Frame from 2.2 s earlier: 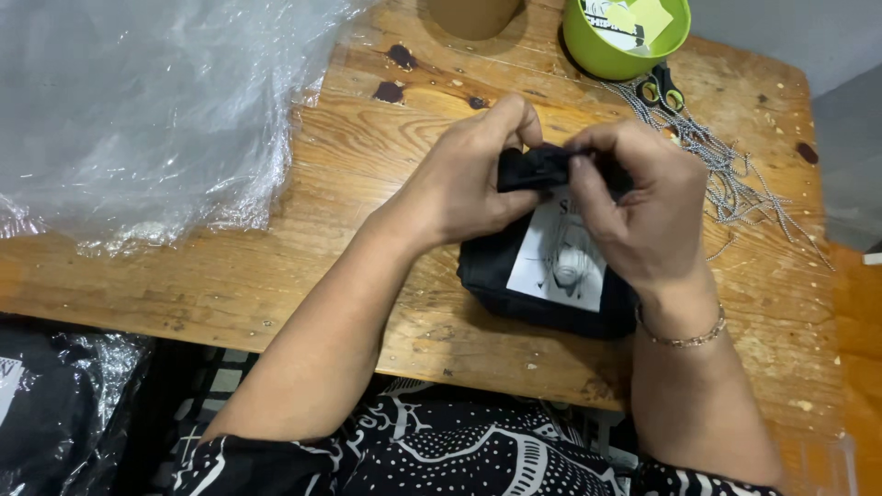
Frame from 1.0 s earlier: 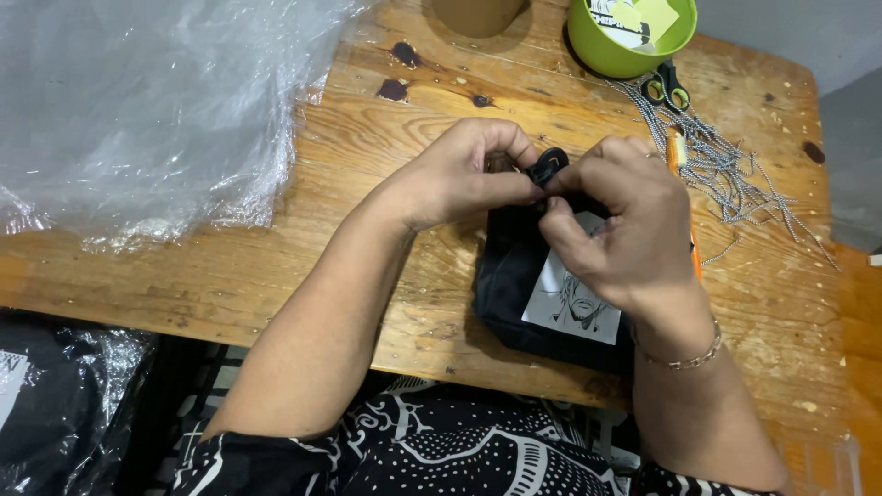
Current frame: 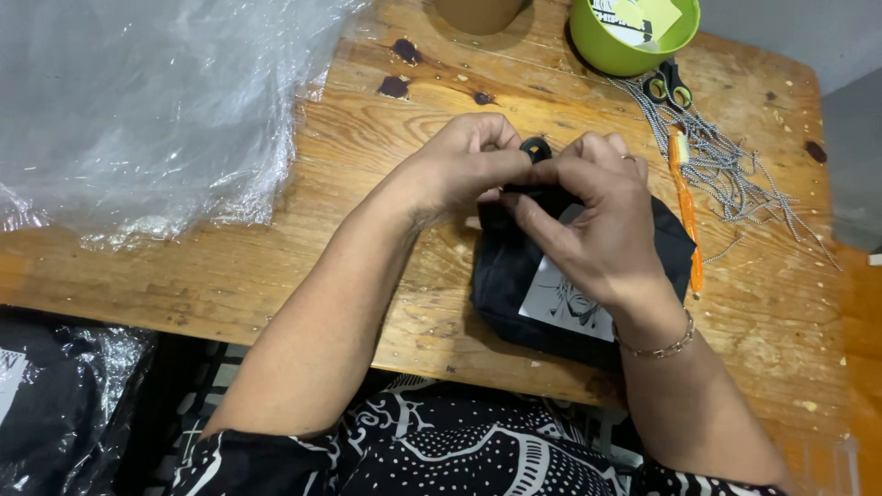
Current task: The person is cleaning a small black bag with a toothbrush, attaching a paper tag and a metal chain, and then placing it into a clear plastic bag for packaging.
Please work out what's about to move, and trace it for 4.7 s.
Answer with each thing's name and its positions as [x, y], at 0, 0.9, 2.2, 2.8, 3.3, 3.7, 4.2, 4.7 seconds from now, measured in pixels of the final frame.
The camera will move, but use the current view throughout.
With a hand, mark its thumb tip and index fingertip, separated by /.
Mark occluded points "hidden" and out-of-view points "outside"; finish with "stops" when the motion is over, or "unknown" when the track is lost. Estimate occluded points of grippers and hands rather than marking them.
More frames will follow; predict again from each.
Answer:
small black bag with white printed patch: [568, 273] [560, 252] [480, 115] [478, 103] [487, 112] [496, 118] [497, 113] [496, 110]
left hand: [526, 167]/[508, 162] [500, 151]/[484, 143] [556, 197]/[532, 114] [508, 187]/[511, 135] [518, 177]/[539, 104] [523, 180]/[542, 117] [522, 180]/[562, 124] [518, 168]/[522, 137]
right hand: [503, 199]/[520, 184] [552, 203]/[562, 160] [556, 137]/[583, 155] [557, 177]/[573, 104] [569, 151]/[573, 111] [553, 158]/[578, 108] [567, 146]/[586, 119] [564, 163]/[582, 161]

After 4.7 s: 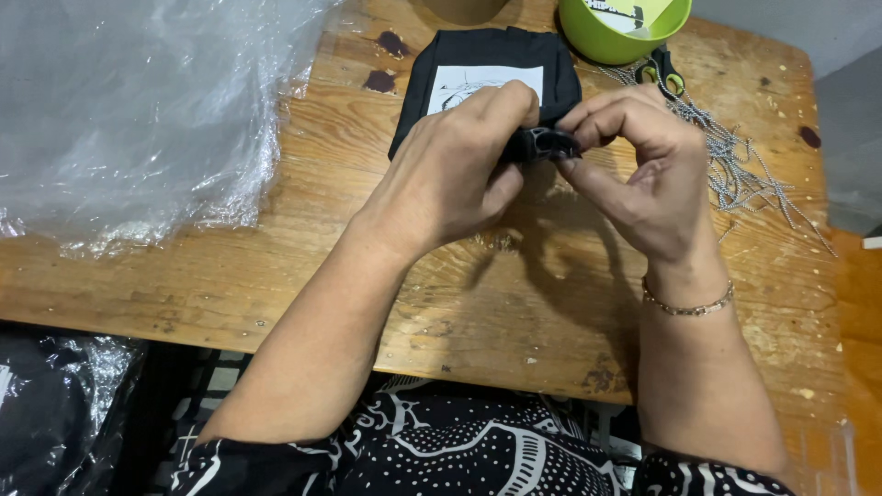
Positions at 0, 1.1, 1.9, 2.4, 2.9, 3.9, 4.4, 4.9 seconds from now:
small black bag with white printed patch: [485, 103] [489, 107] [487, 106] [476, 114] [445, 127] [438, 138] [497, 206] [525, 220]
left hand: [509, 163]/[513, 131] [503, 168]/[519, 142] [493, 172]/[513, 151] [493, 185]/[526, 172] [521, 216]/[521, 162] [545, 239]/[534, 121] [489, 141]/[483, 91] [492, 157]/[469, 154]
right hand: [557, 156]/[574, 155] [524, 156]/[523, 145] [535, 163]/[540, 168] [568, 159]/[569, 166] [548, 142]/[550, 135] [534, 138]/[527, 132] [570, 157]/[558, 131] [528, 137]/[526, 129]

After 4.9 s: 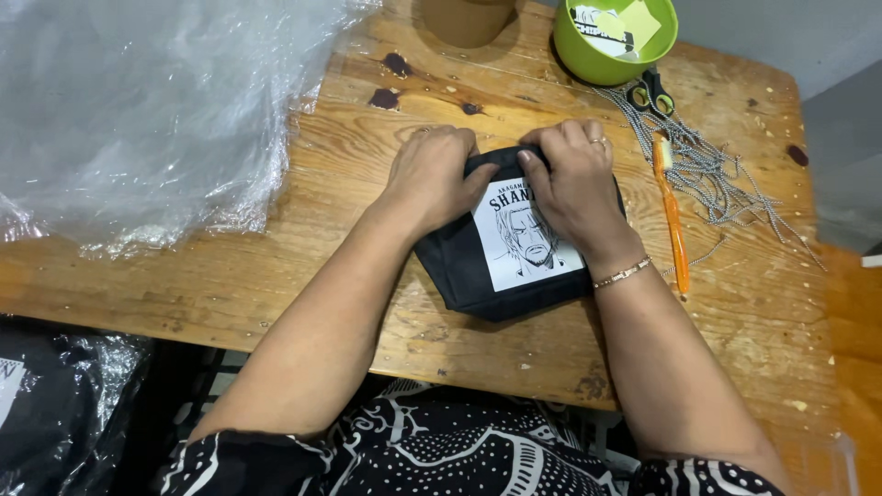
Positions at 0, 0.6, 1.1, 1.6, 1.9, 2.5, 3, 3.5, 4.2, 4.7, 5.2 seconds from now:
small black bag with white printed patch: [521, 231] [523, 243] [530, 234] [523, 233] [526, 233] [529, 233] [530, 233] [529, 233] [498, 183] [492, 184] [488, 184]
orange toothbrush: [673, 218] [673, 218] [673, 218] [673, 218] [673, 218] [673, 218] [673, 218] [673, 218] [672, 214] [633, 136] [526, 165]
left hand: [490, 170]/[468, 167] [491, 178]/[484, 160] [492, 173]/[474, 147] [434, 177]/[429, 185] [451, 160]/[449, 177] [485, 178]/[454, 134] [490, 170]/[466, 160] [481, 178]/[473, 163] [508, 145]/[464, 112] [528, 213]/[470, 134] [523, 213]/[468, 140]
right hand: [524, 152]/[523, 145] [516, 143]/[532, 157] [526, 138]/[545, 153] [529, 137]/[548, 154] [532, 137]/[548, 154] [528, 140]/[545, 153] [533, 137]/[548, 149] [476, 182]/[488, 145] [653, 191]/[670, 205] [621, 125]/[612, 121] [524, 167]/[519, 152]

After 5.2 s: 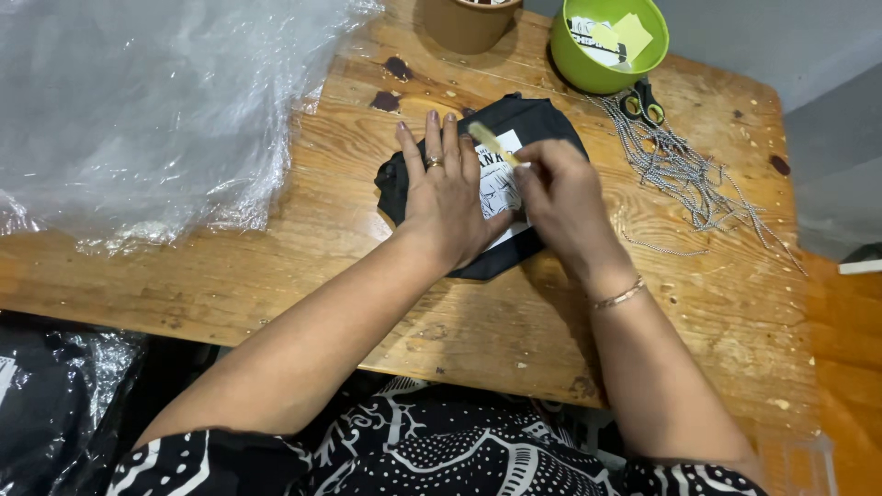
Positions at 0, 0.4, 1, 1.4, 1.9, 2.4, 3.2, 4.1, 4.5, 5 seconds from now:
small black bag with white printed patch: [485, 187] [487, 186] [488, 185] [484, 181] [491, 178] [498, 178] [506, 184] stops
orange toothbrush: [524, 168] [517, 172] [515, 214] [538, 196] [511, 219] [560, 127] [492, 186] [512, 177] [507, 179] [606, 119]
left hand: [519, 216]/[466, 144] [510, 218]/[459, 142] [502, 240]/[449, 139] [508, 234]/[440, 137] [510, 232]/[436, 130] [504, 201]/[434, 138] [505, 201]/[411, 122] [500, 205]/[400, 133] [500, 207]/[402, 133] [502, 206]/[397, 168]
right hand: [521, 171]/[516, 156] [520, 171]/[515, 167] [524, 217]/[521, 205] [538, 190]/[540, 179] [509, 219]/[506, 214] [567, 147]/[563, 132] [504, 197]/[495, 187] [528, 194]/[524, 179] [527, 193]/[517, 178] [620, 149]/[611, 124]

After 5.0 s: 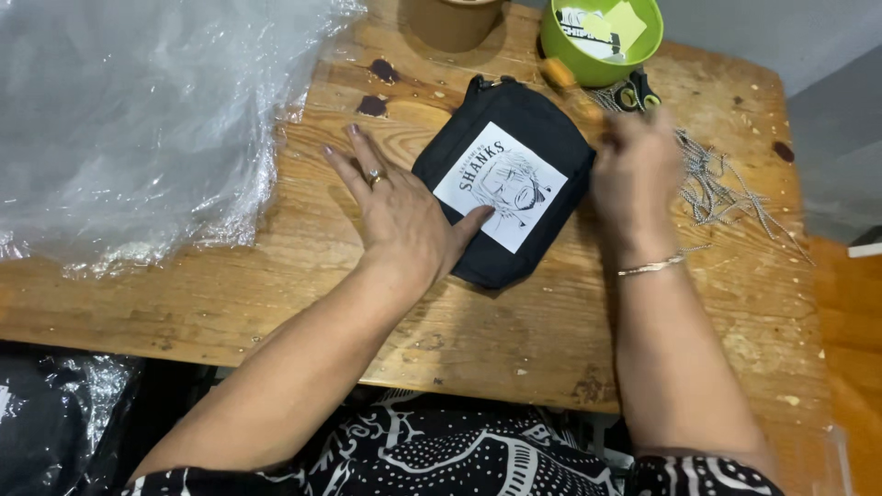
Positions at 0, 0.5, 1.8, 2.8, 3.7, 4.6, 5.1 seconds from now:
small black bag with white printed patch: [499, 185] [479, 179] [475, 193] [471, 183] [489, 195] stops
orange toothbrush: [598, 116] [538, 156] [604, 131] [499, 142] [493, 138] [508, 161] [515, 165]
left hand: [495, 209]/[387, 174] [512, 225]/[454, 147] [495, 253]/[476, 117] [531, 235]/[518, 190] [550, 254]/[535, 201] [546, 253]/[533, 196] [545, 253]/[533, 193]
right hand: [615, 145]/[605, 119] [551, 163]/[549, 154] [613, 139]/[617, 133] [523, 156]/[513, 143] [517, 139]/[507, 142] [527, 166]/[522, 154] [533, 170]/[527, 157]

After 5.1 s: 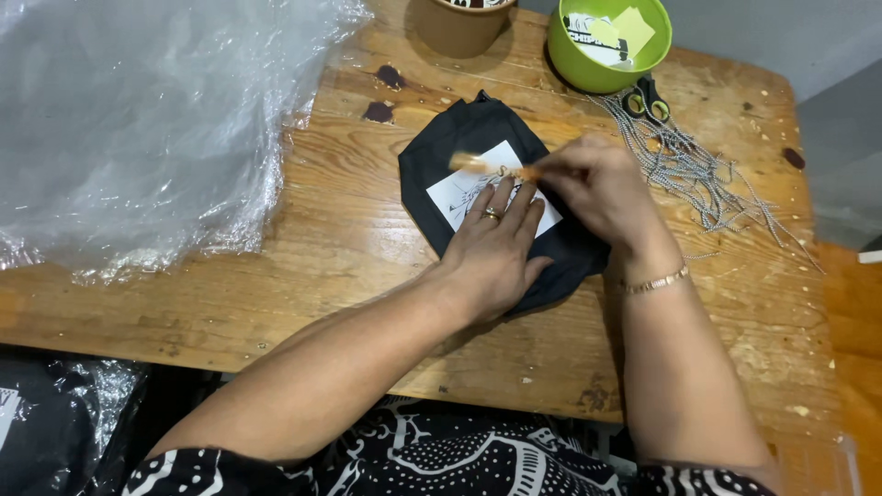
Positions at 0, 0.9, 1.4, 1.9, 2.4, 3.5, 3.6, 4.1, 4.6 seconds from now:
small black bag with white printed patch: [499, 203] [478, 201] [482, 213] [482, 213] [454, 204] [446, 210] [445, 210] [446, 211] [458, 214]
orange toothbrush: [521, 172] [589, 159] [591, 157] [565, 202] [585, 172] [576, 176] [604, 139] [564, 202] [547, 197]
left hand: [551, 260]/[539, 201] [517, 279]/[482, 157] [505, 303]/[492, 150] [506, 303]/[492, 153] [510, 232]/[488, 174] [512, 286]/[498, 148] [509, 289]/[497, 149] [517, 288]/[494, 153] [437, 109]/[464, 109]
right hand: [539, 177]/[533, 164] [590, 172]/[590, 166] [589, 168]/[592, 158] [565, 218]/[563, 210] [585, 175]/[587, 174] [584, 175]/[588, 174] [613, 144]/[617, 142] [551, 217]/[555, 208] [559, 198]/[554, 200]

